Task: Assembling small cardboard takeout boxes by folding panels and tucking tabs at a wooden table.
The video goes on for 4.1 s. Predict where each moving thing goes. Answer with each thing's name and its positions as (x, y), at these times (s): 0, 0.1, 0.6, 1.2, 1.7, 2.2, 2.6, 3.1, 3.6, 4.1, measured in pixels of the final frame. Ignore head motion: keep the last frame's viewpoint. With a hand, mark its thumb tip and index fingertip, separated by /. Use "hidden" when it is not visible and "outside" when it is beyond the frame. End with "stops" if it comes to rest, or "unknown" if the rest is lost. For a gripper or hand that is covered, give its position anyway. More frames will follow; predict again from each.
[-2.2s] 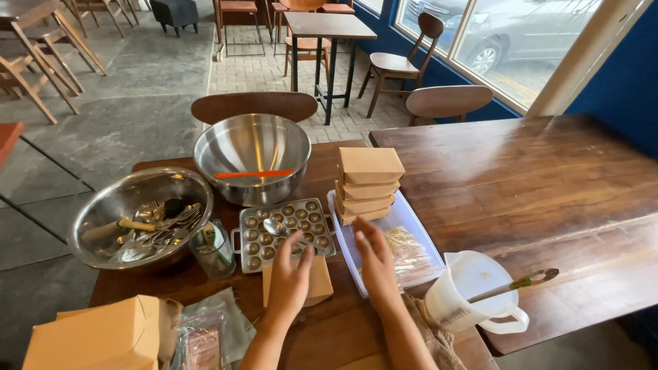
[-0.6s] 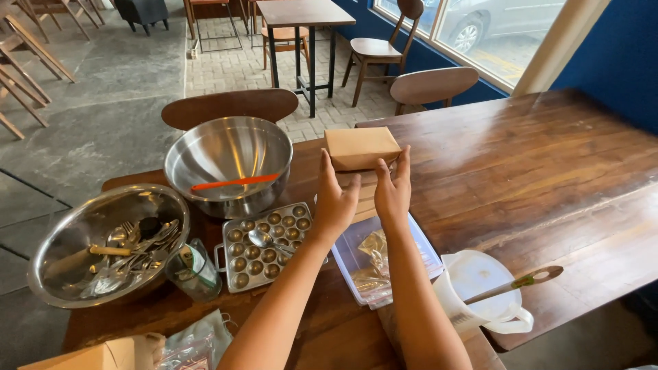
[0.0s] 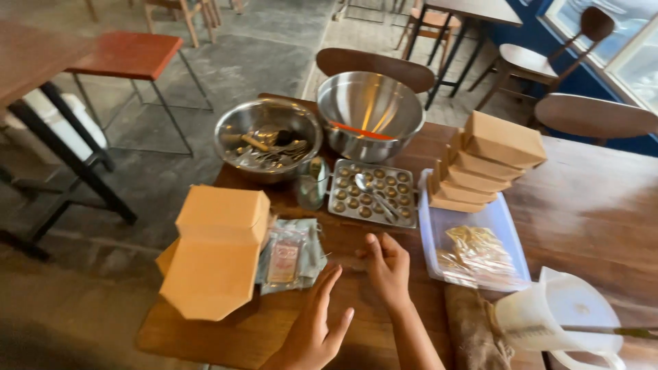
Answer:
brown cardboard takeout box: (217, 247) (217, 247) (217, 247) (235, 238) (231, 232) (235, 252) (270, 211) (387, 243) (366, 284) (361, 302)
left hand: (350, 311)/(339, 270) (318, 337)/(309, 297) (245, 333)/(193, 289) (242, 320)/(186, 291) (260, 317)/(225, 281) (259, 313)/(237, 282) (261, 313)/(237, 276) (313, 263)/(311, 224) (364, 251)/(361, 222) (347, 258)/(360, 231)
right hand: (370, 235)/(367, 256) (327, 249)/(324, 270) (244, 331)/(234, 314) (246, 270)/(242, 260) (233, 264)/(235, 259) (263, 278)/(242, 273) (275, 237)/(276, 229) (409, 250)/(407, 241) (393, 262)/(401, 260) (412, 270)/(409, 251)

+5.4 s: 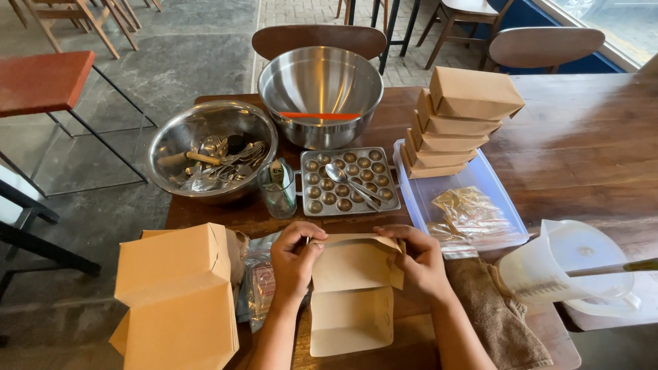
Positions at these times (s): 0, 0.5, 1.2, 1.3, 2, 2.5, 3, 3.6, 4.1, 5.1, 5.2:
brown cardboard takeout box: (353, 291) (354, 274) (368, 281) (367, 272) (342, 253) (332, 256) (339, 247) (343, 228) (343, 216) (341, 221) (342, 226)
left hand: (323, 243)/(326, 238) (317, 249)/(322, 245) (354, 262)/(330, 228) (357, 280)/(328, 252) (387, 280)/(397, 274) (385, 277)/(386, 268) (364, 272)/(370, 271) (358, 274)/(360, 250) (362, 268)/(366, 263) (376, 273)/(382, 266) (375, 274)/(375, 262)
right hand: (385, 252)/(382, 230) (421, 232)/(376, 227) (405, 234)/(393, 247) (415, 222)/(409, 242) (410, 259)/(368, 239) (389, 257)/(365, 245) (388, 271)/(364, 245) (389, 273)/(370, 248) (383, 274)/(375, 239) (388, 276)/(372, 245) (390, 276)/(370, 252)

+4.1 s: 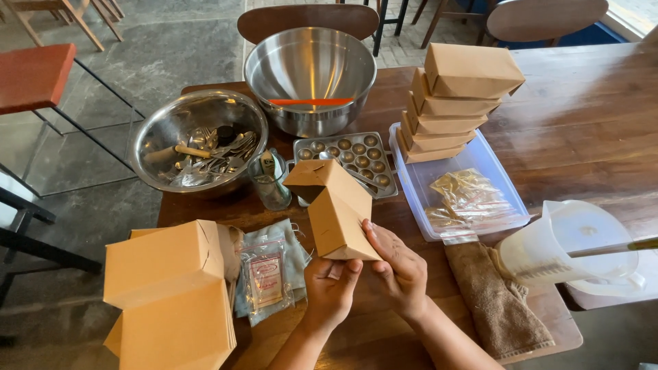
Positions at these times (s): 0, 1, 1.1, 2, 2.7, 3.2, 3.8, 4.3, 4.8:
brown cardboard takeout box: (335, 209) (333, 214) (335, 219) (334, 239) (325, 216) (318, 221) (331, 230) (333, 240) (334, 224)
left hand: (357, 261)/(361, 255) (371, 267)/(377, 259) (371, 267)/(370, 254) (376, 271)/(371, 248) (368, 263)/(372, 255) (361, 261)/(362, 245) (366, 281)/(377, 260) (377, 280)/(380, 263) (363, 273)/(364, 272)
right hand: (378, 267)/(369, 231) (383, 269)/(367, 237) (385, 269)/(365, 244) (394, 262)/(372, 241) (382, 263)/(369, 227) (381, 253)/(366, 232) (377, 268)/(375, 237) (381, 268)/(383, 247) (378, 273)/(384, 257)

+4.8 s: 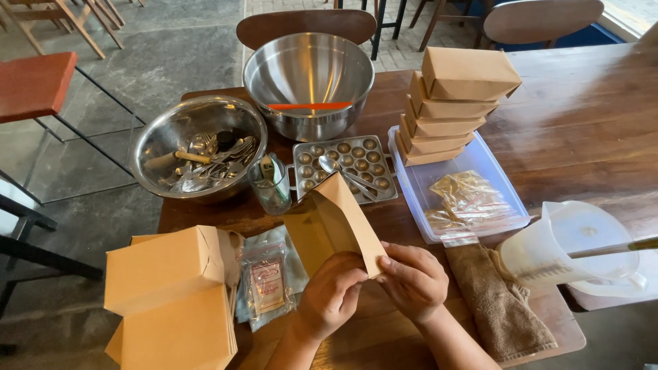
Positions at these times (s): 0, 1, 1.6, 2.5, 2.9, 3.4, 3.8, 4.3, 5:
brown cardboard takeout box: (333, 228) (339, 238) (335, 225) (346, 223) (344, 226) (333, 243) (321, 225) (339, 249) (338, 236)
left hand: (363, 276)/(364, 276) (312, 257)/(302, 240) (349, 273)/(352, 241) (367, 266)/(375, 264) (365, 268)/(377, 263) (343, 266)/(347, 233) (362, 279)/(371, 285) (372, 284)/(365, 284) (364, 276)/(376, 273)
right hand: (378, 276)/(384, 260) (398, 255)/(390, 207) (366, 288)/(375, 214) (375, 265)/(366, 249) (373, 264)/(369, 256) (381, 319)/(388, 241) (370, 278)/(382, 247) (375, 278)/(370, 266) (372, 274)/(370, 264)

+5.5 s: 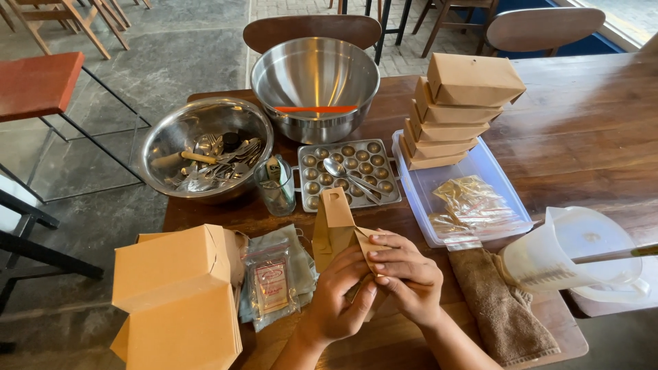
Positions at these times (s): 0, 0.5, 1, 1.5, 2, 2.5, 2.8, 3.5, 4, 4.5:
brown cardboard takeout box: (342, 236) (345, 234) (360, 277) (367, 246) (361, 241) (363, 238) (364, 239) (368, 238) (335, 297) (344, 289)
left hand: (375, 280)/(387, 270) (379, 286)/(377, 289) (334, 266)/(361, 265) (372, 298)/(394, 285) (371, 280)/(379, 279) (366, 279)/(366, 287) (364, 280)/(370, 284) (376, 289)/(369, 295) (324, 257)/(339, 266) (351, 271)/(348, 297)
right hand: (379, 279)/(375, 271) (378, 280)/(379, 277) (350, 366)/(360, 293) (405, 287)/(401, 224) (382, 280)/(378, 259) (379, 281)/(375, 264) (378, 282)/(375, 271) (377, 282)/(374, 276) (360, 305)/(371, 268) (369, 290)/(369, 260)

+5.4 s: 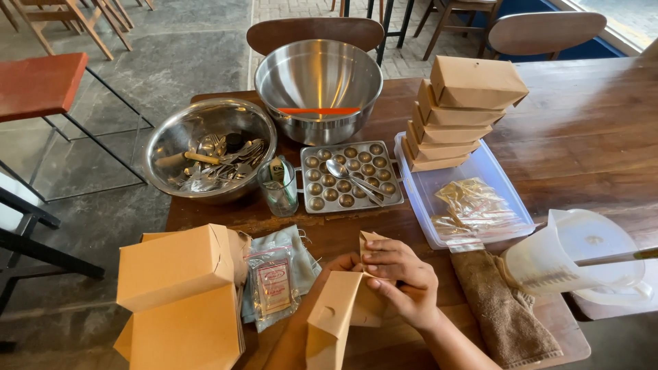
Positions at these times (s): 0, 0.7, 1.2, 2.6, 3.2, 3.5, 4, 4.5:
brown cardboard takeout box: (347, 296) (417, 299) (404, 284) (362, 255) (354, 222) (343, 225) (372, 238) (353, 240)
left hand: (361, 271)/(365, 271) (327, 267)/(335, 247) (352, 247)/(364, 245) (313, 239)/(319, 221) (321, 252)/(301, 212) (306, 242)/(292, 209) (372, 286)/(331, 223) (340, 251)/(315, 214)
right hand: (368, 282)/(370, 273) (392, 230)/(395, 241) (408, 219)/(385, 217) (396, 254)/(401, 197) (397, 246)/(411, 191) (382, 261)/(404, 206) (376, 241)/(423, 208) (380, 253)/(385, 224)

